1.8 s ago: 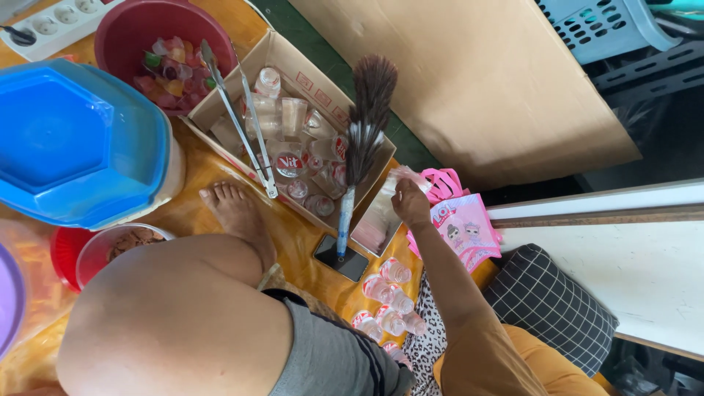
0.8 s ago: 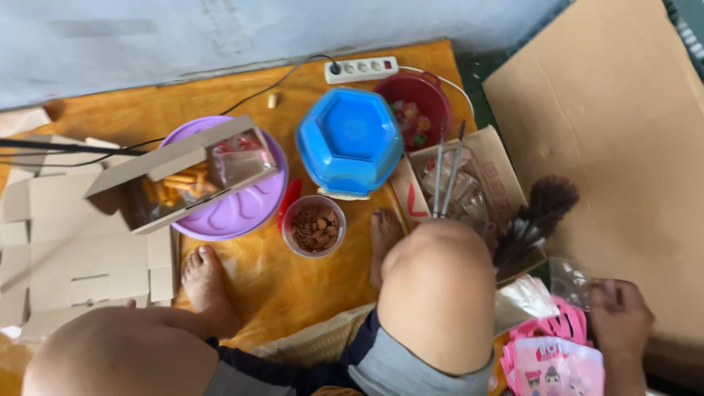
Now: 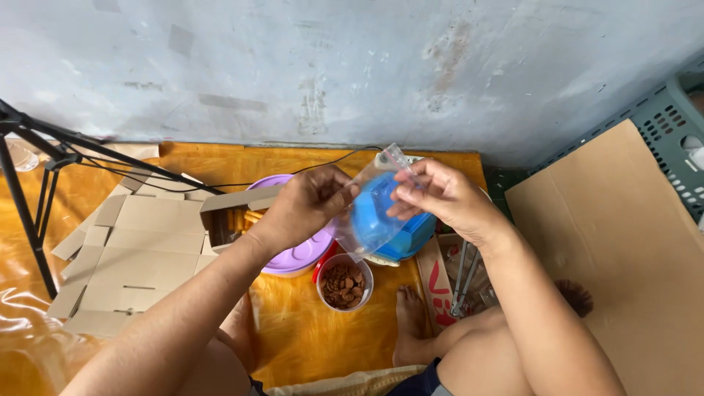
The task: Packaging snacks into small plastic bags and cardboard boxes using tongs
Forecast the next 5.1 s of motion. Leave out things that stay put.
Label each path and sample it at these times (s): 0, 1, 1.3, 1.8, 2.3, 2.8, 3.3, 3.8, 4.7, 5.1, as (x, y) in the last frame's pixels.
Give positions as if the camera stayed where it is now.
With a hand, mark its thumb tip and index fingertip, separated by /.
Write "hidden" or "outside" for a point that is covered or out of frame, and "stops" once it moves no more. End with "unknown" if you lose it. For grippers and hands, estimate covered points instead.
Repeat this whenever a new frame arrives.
small clear plastic bag: (374, 206) (376, 162) (386, 164) (392, 176) (390, 181) (371, 169) (357, 170) (349, 166) (359, 188) (364, 189)
blue hexagonal lid: (394, 218) (394, 218) (394, 218) (394, 218) (394, 218) (394, 218) (391, 211) (409, 189) (524, 288) (511, 284)
left hand: (354, 196)/(357, 194) (390, 169)/(387, 181) (387, 175)/(387, 185) (383, 182)/(379, 187) (379, 189)/(370, 163) (350, 160)/(350, 162) (330, 161)/(331, 155) (323, 153)/(321, 155) (334, 172)/(334, 172) (339, 175)/(340, 171)
right hand: (400, 193)/(395, 181) (390, 189)/(393, 185) (390, 190)/(391, 183) (410, 183)/(415, 175) (401, 189)/(400, 183) (410, 183)/(414, 178) (392, 243)/(395, 223) (414, 223)/(417, 194) (500, 313)/(498, 300) (481, 292)/(493, 281)

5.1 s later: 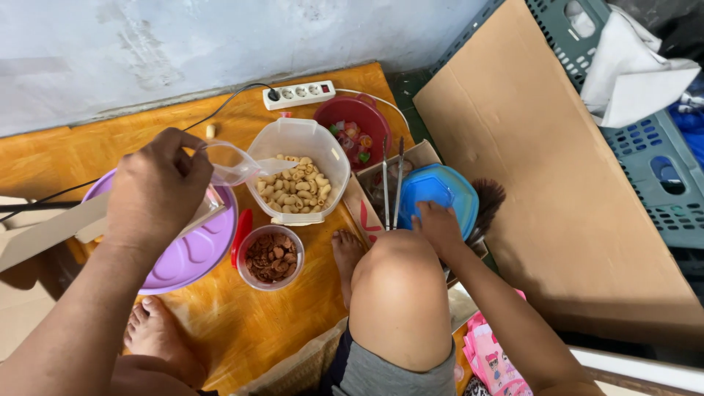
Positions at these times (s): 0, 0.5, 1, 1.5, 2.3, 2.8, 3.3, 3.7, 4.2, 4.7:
small clear plastic bag: (242, 165) (253, 155) (243, 128) (274, 171) (282, 187) (285, 186) (289, 186) (289, 183) (292, 186) (286, 180)
metal tongs: (392, 187) (375, 185) (366, 157) (301, 182) (292, 175) (278, 201) (275, 239) (277, 234) (266, 222) (308, 201)
pale puffed snack piece: hidden hidden hidden hidden hidden (281, 159) (282, 191) hidden hidden hidden
left hand: (198, 157)/(198, 150) (211, 154)/(214, 144) (212, 136)/(203, 136) (257, 190)/(250, 193) (274, 206)/(268, 211) (273, 200)/(267, 203) (278, 196)/(272, 199) (287, 194)/(283, 196) (300, 200)/(293, 202) (270, 194)/(263, 196)
right hand: (410, 222)/(419, 205) (383, 215)/(406, 202) (410, 184)/(421, 165) (326, 187)/(336, 174) (329, 185)/(335, 175) (385, 218)/(385, 190) (384, 249)/(379, 218) (379, 241)/(375, 215) (359, 233)/(357, 207) (401, 211)/(402, 186)

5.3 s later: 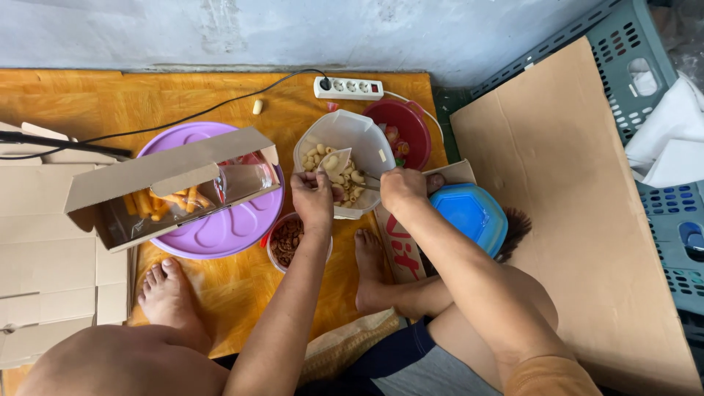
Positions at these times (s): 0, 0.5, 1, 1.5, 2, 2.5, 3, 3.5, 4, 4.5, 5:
small clear plastic bag: (336, 163) (332, 163) (340, 169) (338, 167) (342, 169) (333, 160) (322, 151) (324, 151) (330, 155) (324, 153) (322, 154)
metal tongs: (371, 183) (403, 181) (412, 197) (393, 186) (404, 193) (415, 182) (375, 153) (370, 152) (423, 147) (402, 149) (373, 154)
pale puffed snack piece: hidden (364, 172) (350, 178) (338, 164) (344, 171) hidden hidden hidden hidden hidden hidden
left hand: (324, 168)/(318, 174) (313, 168)/(310, 175) (325, 173)/(318, 178) (324, 173)/(320, 176) (327, 172)/(322, 176) (316, 167)/(311, 171) (307, 159)/(305, 168) (312, 158)/(308, 166) (315, 159)/(310, 168) (315, 162)/(309, 169) (311, 163)/(309, 169)
right hand: (384, 173)/(391, 183) (426, 193)/(429, 180) (454, 228)/(445, 199) (431, 220)/(425, 193) (444, 225)/(439, 201) (455, 216)/(451, 186) (404, 170)/(400, 151) (397, 166)/(393, 151) (462, 164)/(454, 143) (443, 168)/(433, 140) (398, 170)/(395, 152)

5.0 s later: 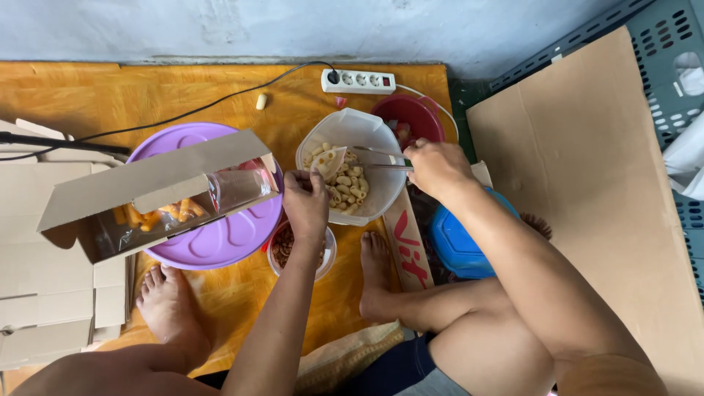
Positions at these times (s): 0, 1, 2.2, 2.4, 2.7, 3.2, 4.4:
metal tongs: (383, 158) (431, 156) (409, 162) (384, 168) (373, 168) (408, 157) (391, 171)
right hand: (409, 177)/(407, 156) (477, 178)/(470, 158) (443, 181)/(439, 158) (412, 183)/(406, 167) (400, 173)/(395, 167) (442, 171)/(436, 151) (416, 187)/(414, 169)

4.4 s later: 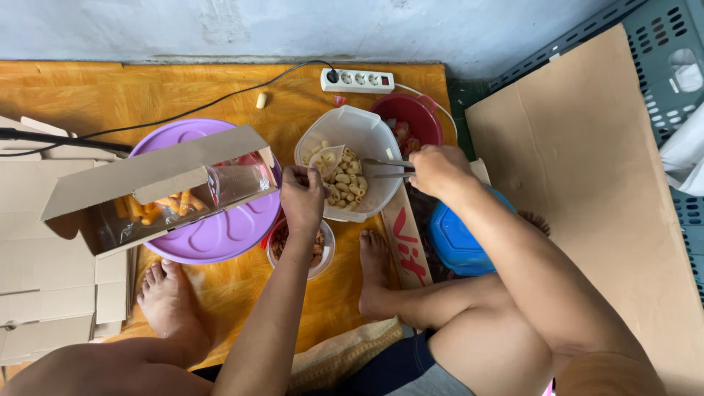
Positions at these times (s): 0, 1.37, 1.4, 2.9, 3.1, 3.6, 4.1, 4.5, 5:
small clear plastic bag: (326, 160) (327, 162) (327, 162) (321, 156) (322, 157) (322, 158) (327, 162) (335, 168) (340, 169)
metal tongs: (388, 168) (403, 165) (403, 164) (360, 162) (359, 164) (411, 145) (400, 167) (386, 177) (408, 177)
pale puffed snack piece: hidden hidden hidden hidden hidden (353, 139) (331, 159) (332, 172) hidden
right hand: (413, 183)/(411, 167) (448, 184)/(437, 155) (448, 184)/(439, 153) (385, 174)/(378, 161) (387, 173)/(381, 161) (450, 162)/(441, 145) (451, 186)/(438, 158) (429, 192)/(416, 169) (461, 203)/(454, 176)

